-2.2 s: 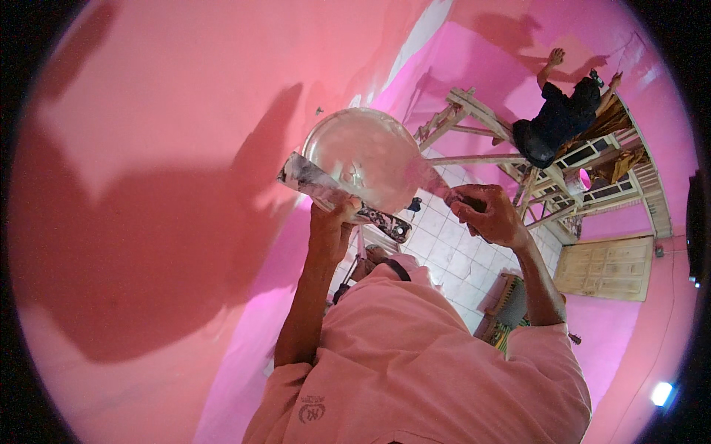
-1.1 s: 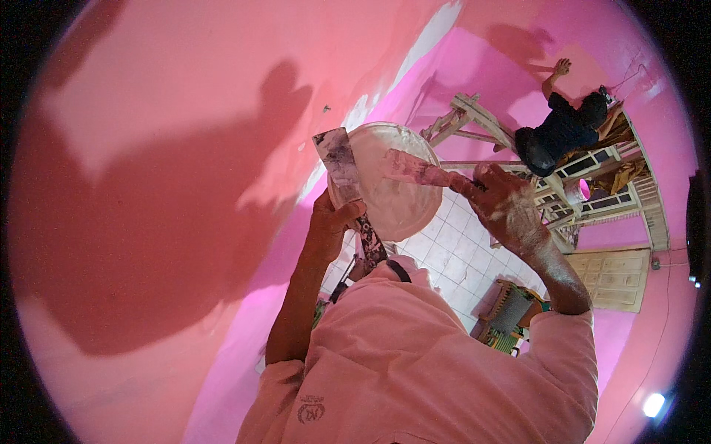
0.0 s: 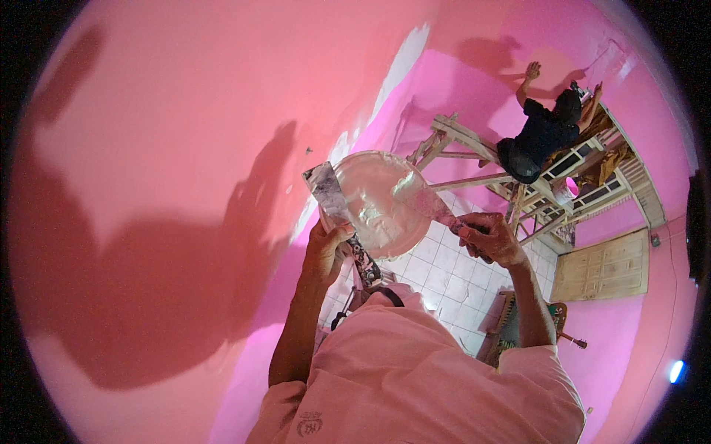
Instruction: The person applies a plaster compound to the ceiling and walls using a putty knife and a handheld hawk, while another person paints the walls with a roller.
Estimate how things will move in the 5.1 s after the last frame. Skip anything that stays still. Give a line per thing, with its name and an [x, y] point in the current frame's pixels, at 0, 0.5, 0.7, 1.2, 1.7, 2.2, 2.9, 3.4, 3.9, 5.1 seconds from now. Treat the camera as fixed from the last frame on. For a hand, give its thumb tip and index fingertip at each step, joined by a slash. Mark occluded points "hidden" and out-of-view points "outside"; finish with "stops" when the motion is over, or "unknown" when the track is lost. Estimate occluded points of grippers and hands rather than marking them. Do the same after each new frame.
round plaster-covered lid used as a hawk: [380, 204] [382, 209] [380, 211] [398, 214] [398, 206] [398, 193] [387, 174] [384, 175] [372, 183] [368, 195]
narrow plaster-coated putty knife: [447, 216] [429, 216] [429, 218] [447, 237] [451, 229] [480, 227] [476, 223] [447, 236] [465, 228] [441, 220]
wide putty knife with mottled black handle: [343, 226] [346, 222] [346, 225] [354, 226] [353, 217] [358, 213] [356, 207] [356, 212] [353, 214] [380, 200]
left hand: [348, 231]/[347, 218] [352, 228]/[350, 213] [352, 230]/[352, 217] [357, 233]/[361, 212] [353, 220]/[360, 203] [361, 213]/[362, 198] [359, 203]/[355, 194] [359, 210]/[355, 202] [364, 217]/[353, 196] [349, 224]/[356, 204]
right hand: [461, 230]/[454, 224] [435, 228]/[436, 216] [437, 235]/[436, 226] [456, 258]/[460, 240] [460, 256]/[462, 239] [484, 256]/[482, 238] [485, 251]/[487, 233] [464, 256]/[451, 256] [467, 243]/[471, 221] [424, 219]/[420, 206]

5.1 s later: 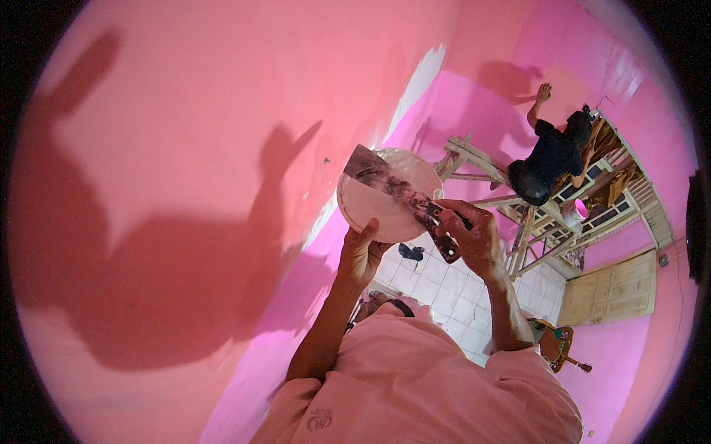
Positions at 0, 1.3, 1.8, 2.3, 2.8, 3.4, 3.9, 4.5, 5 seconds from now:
round plaster-covered lid used as a hawk: [390, 195] [350, 209] [350, 212] [355, 211] [347, 207] [348, 205] stops
wide putty knife with mottled black handle: [403, 196] [367, 229] [369, 231] [372, 232] [365, 227] [365, 224] stops
left hand: [372, 219]/[379, 204] [321, 229]/[331, 218] [322, 232]/[331, 220] [327, 230]/[338, 222] [321, 228]/[327, 218] [320, 225]/[327, 216] [320, 224]/[328, 216] stops

